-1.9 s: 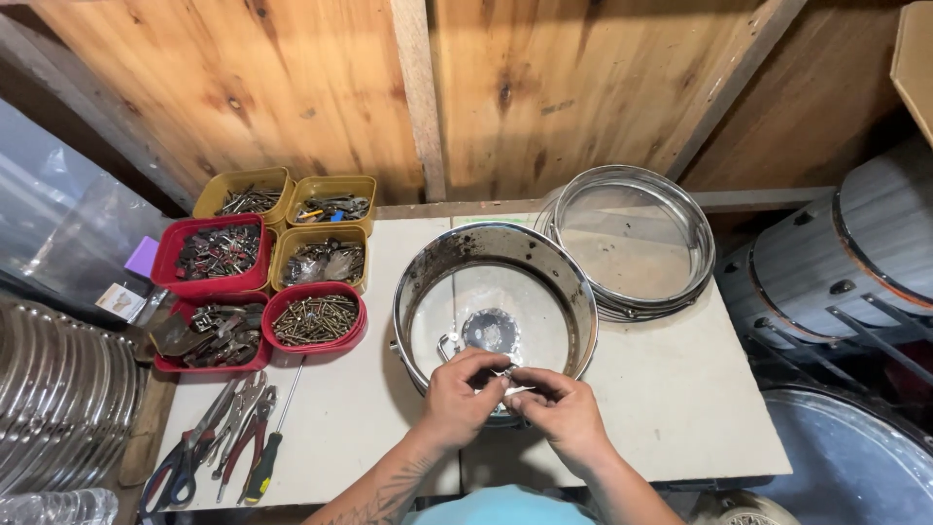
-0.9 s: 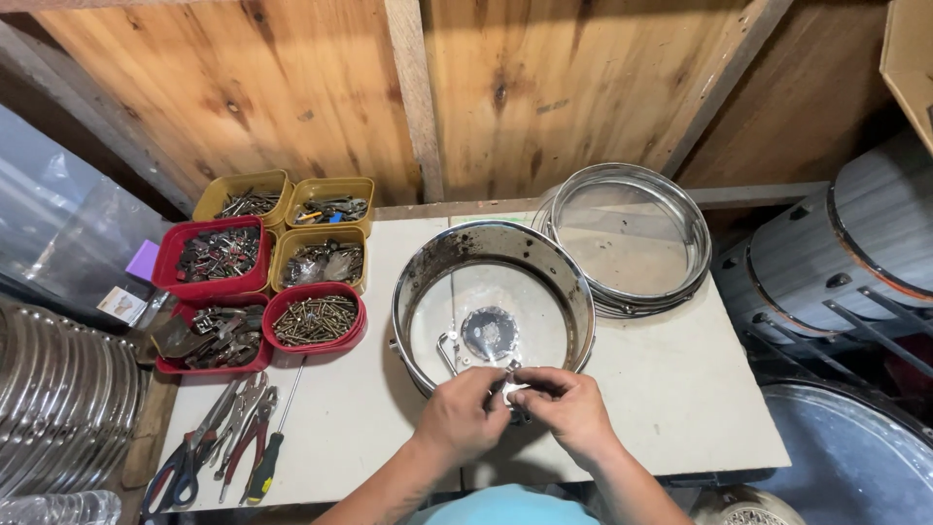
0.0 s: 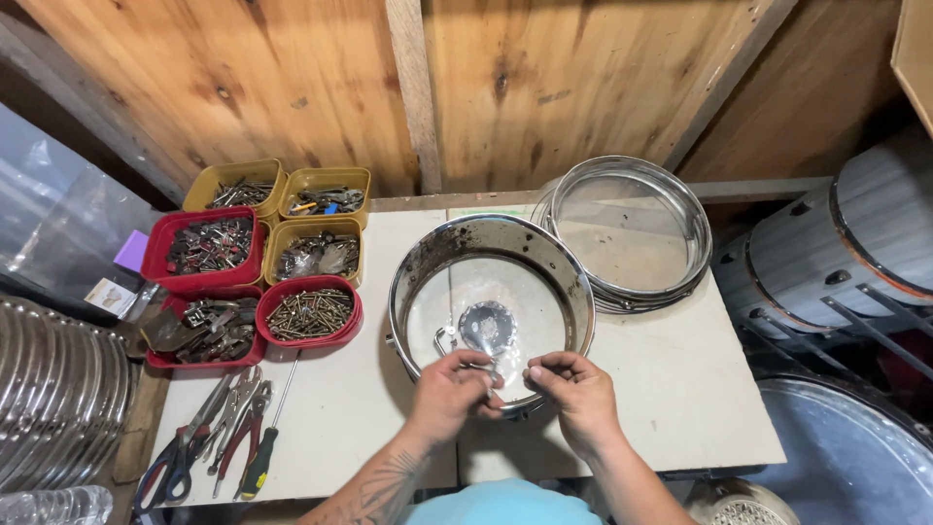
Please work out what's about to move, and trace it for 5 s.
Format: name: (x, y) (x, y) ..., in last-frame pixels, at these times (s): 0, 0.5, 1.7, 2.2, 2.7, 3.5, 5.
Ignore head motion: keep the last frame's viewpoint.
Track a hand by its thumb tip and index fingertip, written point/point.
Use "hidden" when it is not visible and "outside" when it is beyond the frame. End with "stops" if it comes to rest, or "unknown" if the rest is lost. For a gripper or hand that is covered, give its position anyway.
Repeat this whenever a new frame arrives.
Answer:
small chrome drum fitting: (488, 376) (465, 354) (478, 324) (448, 318) (427, 328) (497, 322) (483, 339)
left hand: (493, 380)/(493, 364) (462, 358)/(464, 345) (480, 323)/(479, 306) (448, 327)/(447, 310) (427, 340)/(424, 325) (495, 335)/(496, 317) (480, 348)/(478, 336)
right hand: (531, 372)/(537, 363) (537, 355)/(545, 339) (500, 385)/(511, 387) (503, 400)/(508, 402) (506, 408)/(505, 402) (517, 326)/(531, 326) (536, 342)/(528, 330)

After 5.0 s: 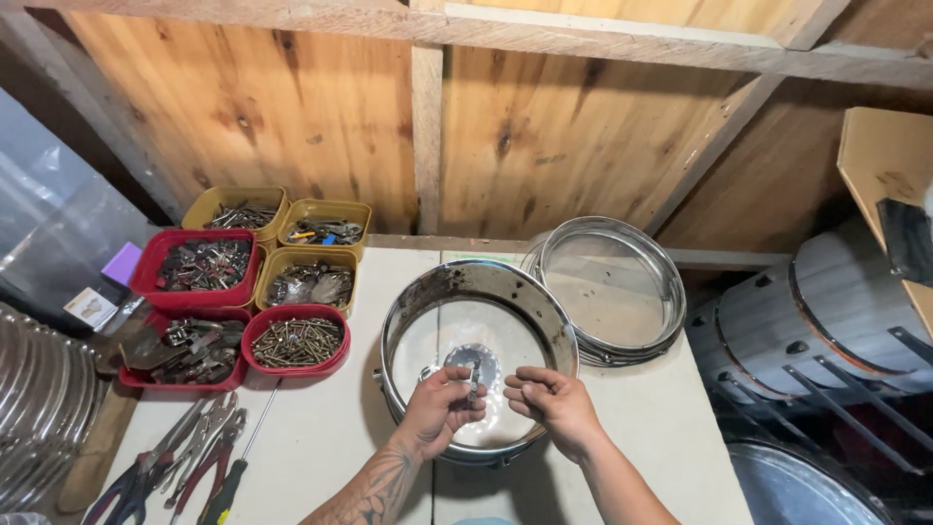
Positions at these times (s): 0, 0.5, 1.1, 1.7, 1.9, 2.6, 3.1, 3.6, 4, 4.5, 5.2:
small chrome drum fitting: (474, 379) (493, 386) (489, 393) stops
left hand: (470, 388)/(469, 376) (486, 396)/(487, 384) (487, 399)/(488, 386) (488, 401)/(491, 388) stops
right hand: (525, 386)/(517, 374) (504, 384)/(511, 375) (496, 391)/(505, 378) (497, 393)/(508, 381) (497, 394)/(511, 379) (497, 394)/(513, 378) (497, 395)/(513, 378) (498, 395)/(513, 380) (497, 394)/(511, 383) (501, 389)/(507, 381) (502, 389)/(498, 397)

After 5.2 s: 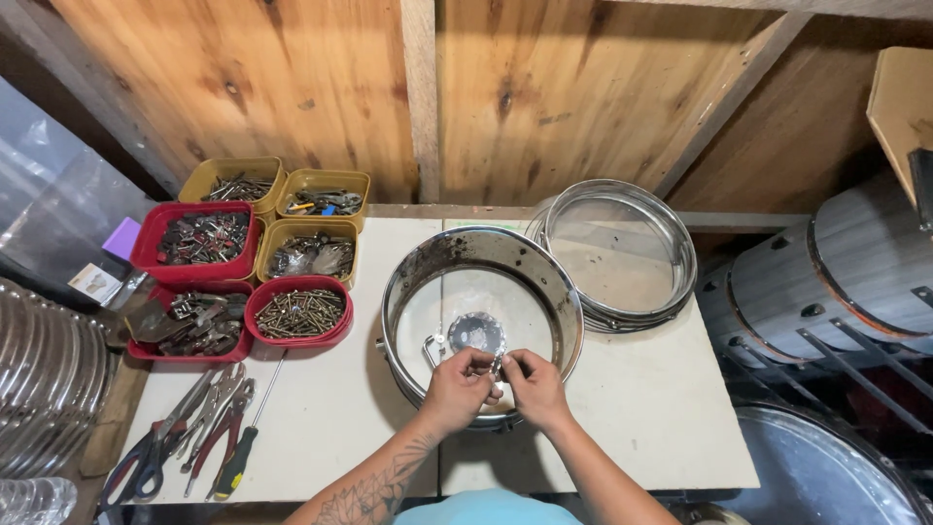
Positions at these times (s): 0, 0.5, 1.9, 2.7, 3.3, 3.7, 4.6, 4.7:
small chrome drum fitting: (497, 366) (496, 365) (497, 368) (499, 370) (498, 366) (499, 370) (512, 404) (516, 405)
left hand: (493, 374)/(495, 364) (492, 373)/(496, 364) (494, 374)/(495, 362) (496, 378)/(496, 360) (491, 371)/(491, 355) (494, 369)/(494, 359) (514, 408)/(517, 401) (509, 407)/(512, 401)
right hand: (505, 358)/(501, 366) (505, 362)/(502, 363) (505, 364)/(503, 364) (508, 359)/(502, 370) (511, 361)/(503, 360) (507, 365)/(505, 359) (534, 399)/(521, 397) (530, 413)/(524, 392)

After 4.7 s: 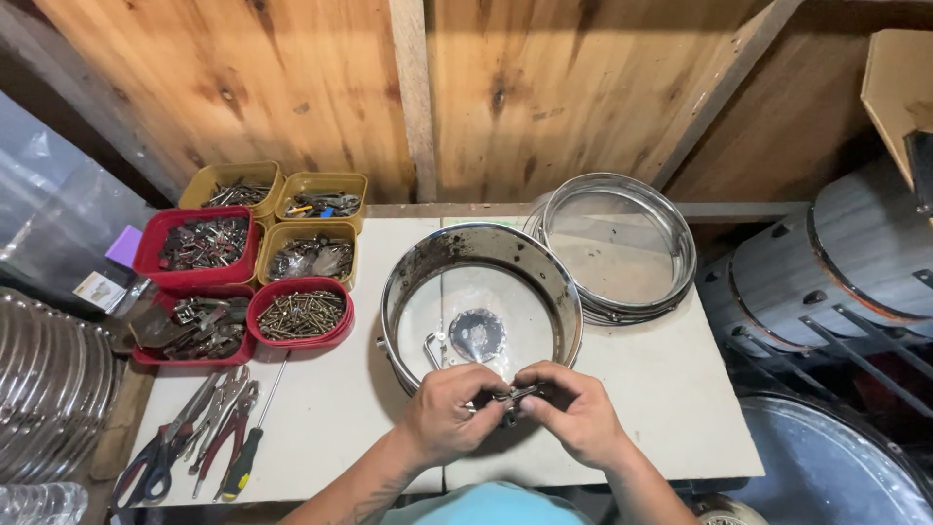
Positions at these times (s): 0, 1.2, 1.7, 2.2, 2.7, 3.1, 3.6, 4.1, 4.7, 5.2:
small chrome drum fitting: (510, 397) (447, 413) (455, 417) (495, 396) (510, 377) (527, 374) (544, 375) (543, 381) (534, 385) (541, 381)
green and yellow screwdriver: (257, 430) (257, 430) (257, 430) (257, 430) (262, 439) (323, 423) (414, 429) (415, 429) (409, 432) (421, 416)
left hand: (503, 398)/(506, 392) (442, 415)/(443, 404) (438, 417)/(448, 403) (324, 390)/(315, 376) (261, 466)/(246, 452) (311, 452)/(312, 429) (380, 453)/(395, 426) (384, 452)/(399, 426) (373, 426)/(388, 449) (396, 440)/(402, 414)
right hand: (525, 404)/(519, 384) (453, 423)/(453, 401) (470, 417)/(463, 407) (497, 391)/(490, 379) (514, 368)/(508, 359) (533, 367)/(528, 356) (551, 369)/(546, 359) (550, 375)/(545, 363) (539, 379)/(533, 370) (546, 372)/(541, 364)

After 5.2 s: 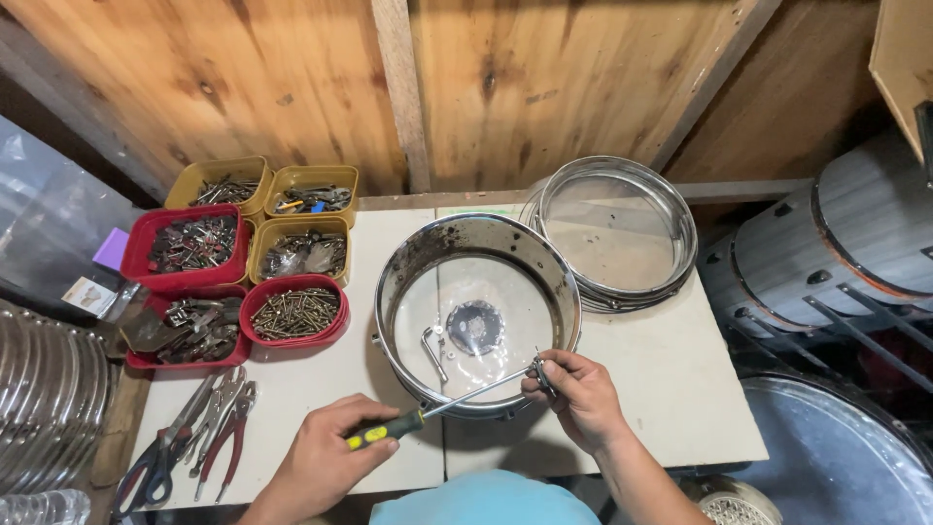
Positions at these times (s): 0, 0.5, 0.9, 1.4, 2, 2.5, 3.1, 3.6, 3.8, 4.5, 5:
small chrome drum fitting: (541, 375) (539, 375) (549, 370) (546, 376) (547, 372) (545, 370) (529, 386) (531, 388) (531, 372) (504, 372) (500, 379)
green and yellow screwdriver: (420, 416) (417, 413) (427, 405) (421, 412) (423, 403) (420, 390) (426, 397) (413, 383) (433, 393) (245, 431) (252, 445)
left hand: (394, 442)/(400, 415) (362, 413)/(381, 414) (381, 438)/(362, 395) (371, 421)/(377, 433) (381, 433)/(375, 403) (375, 415)/(367, 386) (372, 408)/(374, 396) (362, 403)/(367, 396) (392, 410)/(383, 405) (270, 442)/(254, 448) (250, 470)/(244, 454)
right hand: (546, 366)/(541, 358) (543, 364)/(537, 358) (555, 359)/(549, 352) (549, 366)/(544, 359) (553, 363)/(546, 357) (555, 372)/(549, 352) (548, 397)/(550, 382) (549, 383)/(549, 369) (541, 369)/(538, 360) (509, 380)/(501, 365) (495, 394)/(501, 361)

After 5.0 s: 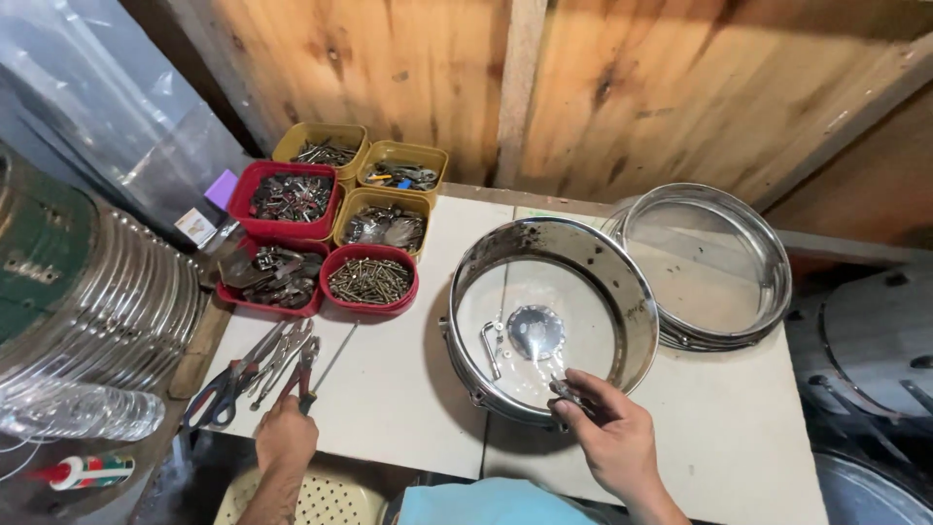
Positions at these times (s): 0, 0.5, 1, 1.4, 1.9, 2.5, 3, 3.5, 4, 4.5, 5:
small chrome drum fitting: (566, 392) (573, 382) (561, 380) (570, 386) (551, 366) (560, 373) (570, 380) (577, 385) (579, 387) (588, 395) (668, 385)
green and yellow screwdriver: (311, 397) (327, 394) (574, 440) (533, 361) (523, 344) (534, 352) (539, 361) (545, 366) (546, 367) (555, 377) (539, 399)
red-handled pliers: (300, 375) (344, 375) (609, 400) (610, 422) (610, 423) (628, 433) (619, 427) (624, 428) (629, 431) (637, 433) (738, 410)
left hand: (299, 419)/(296, 403) (346, 414)/(343, 410) (580, 452)/(565, 440) (555, 390)/(549, 382) (549, 371)/(540, 365) (558, 385)/(552, 383) (559, 393)/(552, 389) (566, 399)/(558, 393) (565, 401)/(559, 398) (572, 413)/(566, 404) (506, 423)/(520, 386)
right hand: (559, 405)/(569, 374) (585, 399)/(573, 405) (576, 393)/(559, 377) (584, 429)/(566, 363) (580, 434)/(566, 368) (625, 471)/(592, 422) (635, 470)/(597, 428) (644, 466)/(609, 426) (642, 465)/(628, 465) (608, 458)/(641, 462) (733, 413)/(744, 415)

